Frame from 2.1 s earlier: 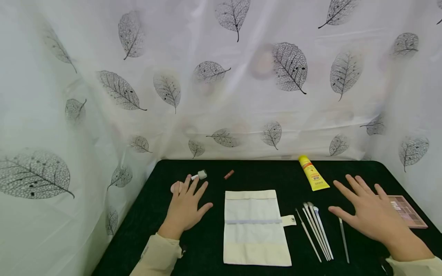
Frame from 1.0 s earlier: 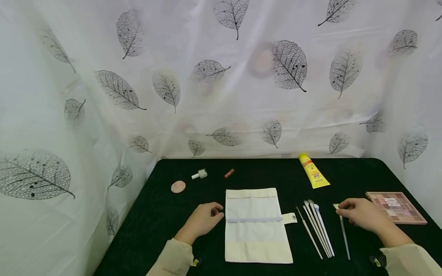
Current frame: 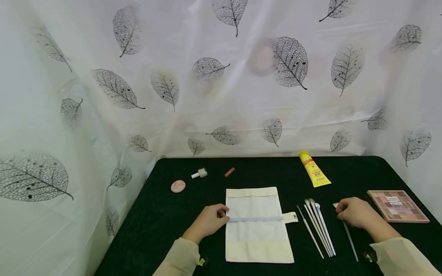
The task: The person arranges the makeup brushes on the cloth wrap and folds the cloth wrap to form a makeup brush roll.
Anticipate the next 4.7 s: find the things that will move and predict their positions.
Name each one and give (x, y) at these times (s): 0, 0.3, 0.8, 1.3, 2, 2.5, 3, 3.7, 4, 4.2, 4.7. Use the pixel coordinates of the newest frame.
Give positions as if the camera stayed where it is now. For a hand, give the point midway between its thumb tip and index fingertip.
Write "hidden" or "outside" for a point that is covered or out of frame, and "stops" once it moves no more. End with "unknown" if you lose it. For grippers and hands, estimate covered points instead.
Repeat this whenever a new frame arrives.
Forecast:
gray-handled fan brush: (348, 232) (348, 230) (340, 224) (341, 215) (307, 198) (283, 194) (264, 192) (244, 190) (240, 188) (237, 190) (233, 196)
right hand: (337, 215) (339, 214) (337, 210) (339, 199) (305, 182) (280, 180) (263, 179) (244, 178) (239, 177) (236, 178) (232, 186)

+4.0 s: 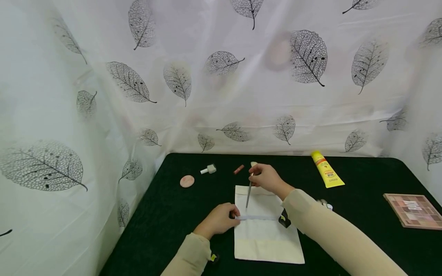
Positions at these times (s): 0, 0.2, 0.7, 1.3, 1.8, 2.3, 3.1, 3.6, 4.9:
gray-handled fan brush: (250, 186) (247, 188) (243, 194) (241, 202) (241, 209) (241, 214) (241, 216) stops
left hand: (239, 221) (240, 221) (240, 220) (240, 219) (240, 219) (240, 219) (240, 219) (240, 219) (249, 222)
right hand: (249, 175) (247, 176) (241, 184) (239, 192) (238, 199) (237, 206) (238, 210) (239, 205) (315, 189)

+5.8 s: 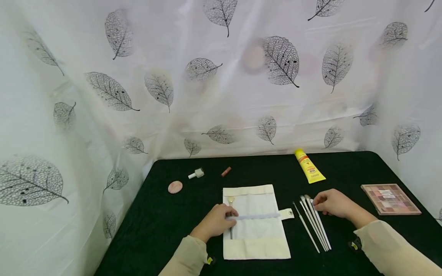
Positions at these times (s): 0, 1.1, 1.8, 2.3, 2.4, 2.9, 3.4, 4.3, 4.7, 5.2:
white makeup brush: (322, 225) (325, 227) (321, 209) (306, 199) (302, 198) (278, 194) (257, 193) (240, 197) (240, 197) (239, 202)
right hand: (314, 207) (313, 210) (313, 192) (300, 180) (296, 178) (274, 175) (255, 176) (239, 181) (238, 182) (236, 189)

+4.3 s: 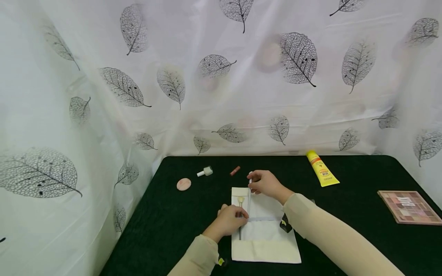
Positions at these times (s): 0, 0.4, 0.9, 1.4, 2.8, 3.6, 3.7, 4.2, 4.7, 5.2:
white makeup brush: (249, 197) (249, 198) (248, 203) (248, 211) (249, 221) stops
left hand: (248, 220) (248, 220) (247, 219) (247, 219) (247, 219) (247, 220) (248, 221) (252, 220) (256, 222) (257, 222)
right hand: (248, 181) (248, 182) (246, 189) (245, 197) (245, 211) (246, 212) (249, 209) (273, 194) (305, 194) (314, 207)

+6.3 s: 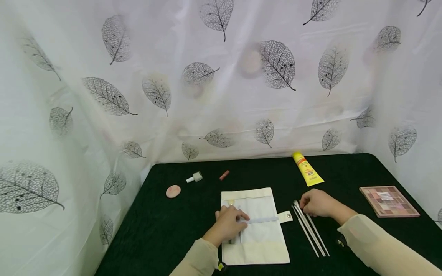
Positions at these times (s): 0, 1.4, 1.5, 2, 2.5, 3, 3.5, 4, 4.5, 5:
pale pink brush with large gray bristles: (315, 228) (293, 194) (289, 193) (271, 190) (253, 192) (249, 195) (249, 200) (249, 206) (250, 215) (251, 219)
right hand: (303, 211) (284, 179) (281, 178) (265, 176) (251, 176) (246, 181) (245, 186) (246, 193) (245, 201) (246, 207)

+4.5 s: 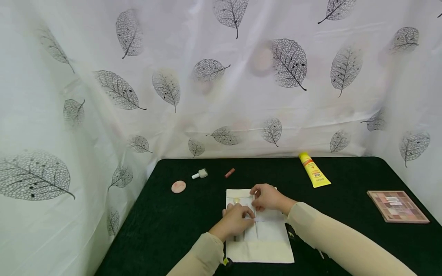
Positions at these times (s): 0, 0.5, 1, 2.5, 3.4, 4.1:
pale pink brush with small gray bristles: (315, 230) (315, 230) (315, 230) (315, 230) (315, 230) (324, 234)
left hand: (255, 222) (255, 222) (255, 221) (261, 222) stops
right hand: (251, 200) (251, 206) (252, 210) (278, 191) (303, 211) (308, 216)

